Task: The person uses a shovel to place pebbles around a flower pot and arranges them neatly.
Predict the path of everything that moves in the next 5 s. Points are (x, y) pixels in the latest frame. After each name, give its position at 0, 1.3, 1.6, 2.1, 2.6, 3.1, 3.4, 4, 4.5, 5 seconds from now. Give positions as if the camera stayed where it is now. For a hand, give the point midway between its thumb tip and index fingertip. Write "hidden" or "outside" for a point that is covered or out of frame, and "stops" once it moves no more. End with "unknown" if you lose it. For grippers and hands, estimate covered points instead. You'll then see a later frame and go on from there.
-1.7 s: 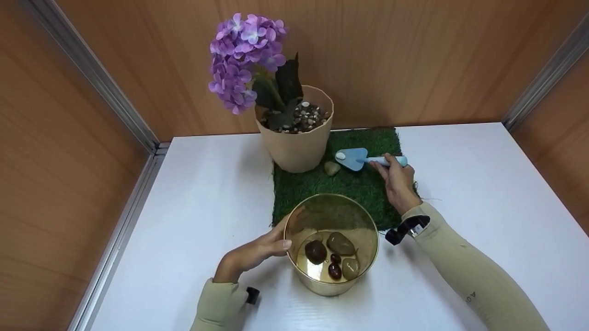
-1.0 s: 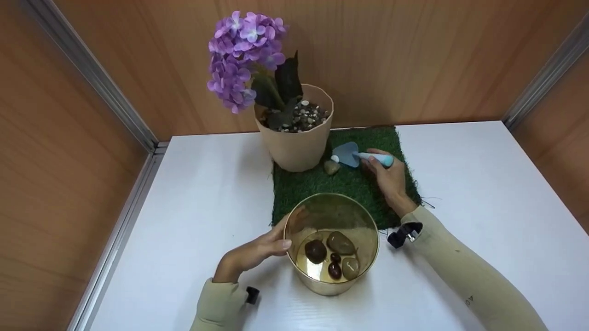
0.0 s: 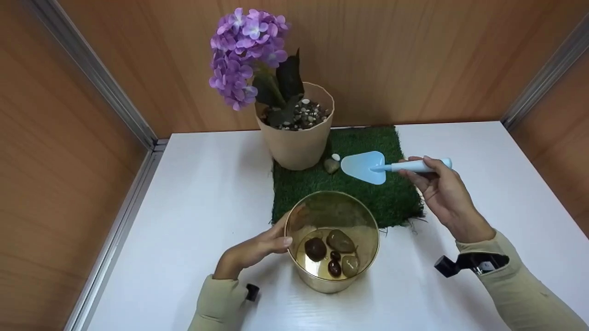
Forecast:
light blue toy shovel: (381, 167) (346, 242) (340, 252) (339, 260) (338, 262) (338, 257) (338, 259) (336, 259) stops
right hand: (414, 158) (345, 234) (336, 248) (333, 259) (333, 262) (332, 253) (333, 255) (330, 255) stops

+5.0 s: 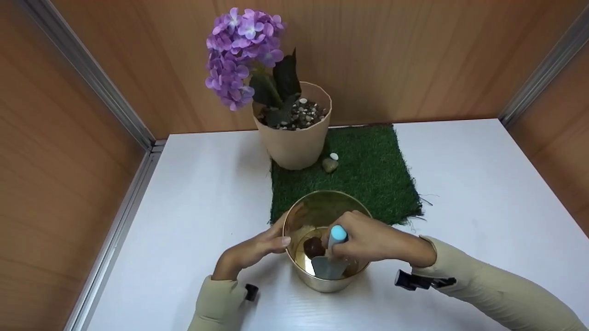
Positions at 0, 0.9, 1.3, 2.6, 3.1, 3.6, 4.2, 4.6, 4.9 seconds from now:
light blue toy shovel: (331, 257) (331, 258) (333, 256) (349, 242) (353, 234) (350, 227) (347, 231) (340, 243) (339, 245)
small white pebble: hidden hidden hidden (326, 276) hidden hidden (337, 257) (336, 261) (334, 267)
right hand: (324, 253) (323, 251) (325, 245) (359, 211) (367, 204) (358, 209) (343, 229) (337, 244) (334, 244)

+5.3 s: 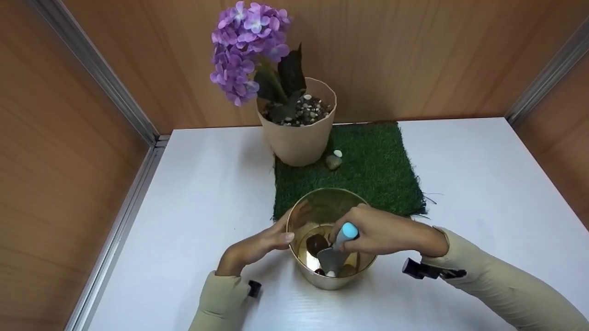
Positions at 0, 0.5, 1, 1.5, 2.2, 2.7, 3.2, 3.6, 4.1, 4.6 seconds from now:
light blue toy shovel: (337, 250) (338, 252) (338, 253) (336, 248) (347, 241) (350, 240) (352, 236) (361, 210) (378, 163) (377, 148)
small white pebble: (331, 273) hidden hidden hidden (326, 273) (324, 270) (325, 265) (329, 233) (345, 172) (348, 145)
right hand: (330, 246) (331, 247) (331, 243) (334, 229) (351, 215) (362, 210) (367, 204) (380, 182) (406, 141) (400, 139)

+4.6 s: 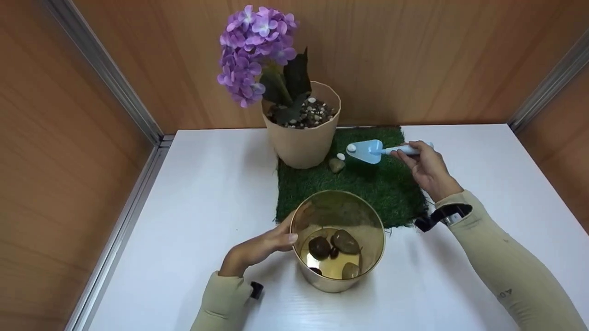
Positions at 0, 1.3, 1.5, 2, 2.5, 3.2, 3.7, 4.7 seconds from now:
light blue toy shovel: (380, 152) (376, 146) (381, 154) (380, 192) (345, 224) (338, 238) (334, 245) (330, 257)
small white pebble: (352, 148) (340, 150) stops
right hand: (403, 143) (399, 141) (410, 143) (409, 172) (351, 214) (329, 233) (323, 240) (321, 252)

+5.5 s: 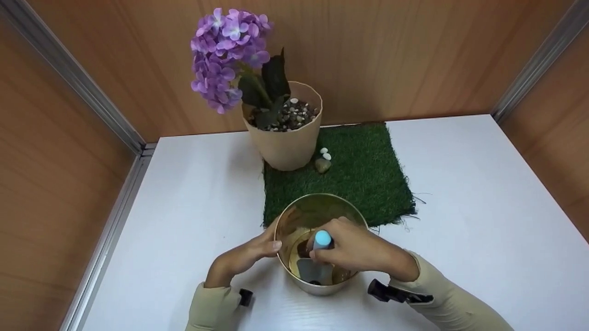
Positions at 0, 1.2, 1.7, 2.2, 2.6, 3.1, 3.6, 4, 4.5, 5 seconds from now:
light blue toy shovel: (317, 261) (321, 257) (327, 253) (332, 248) (334, 246) (337, 245) (338, 245) (341, 244) (342, 245) (347, 234)
glossy dark red pebble: (315, 282) (313, 282) (314, 281) (313, 280) (312, 279) (313, 279) (313, 279) (314, 277) (322, 268) (327, 255)
right hand: (307, 257) (311, 242) (326, 228) (336, 220) (341, 218) (346, 215) (349, 213) (351, 212) (353, 212) (362, 200)

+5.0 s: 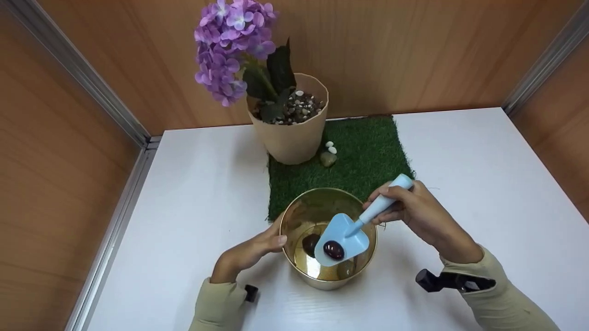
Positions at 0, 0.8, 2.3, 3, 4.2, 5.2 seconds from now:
light blue toy shovel: (353, 229) (378, 164) (343, 172) (355, 174) (367, 199) (345, 246)
glossy dark red pebble: (333, 250) (354, 171) (319, 166) (315, 169) stops
right hand: (370, 195) (405, 142) (360, 161) (379, 162) (394, 179) (338, 247)

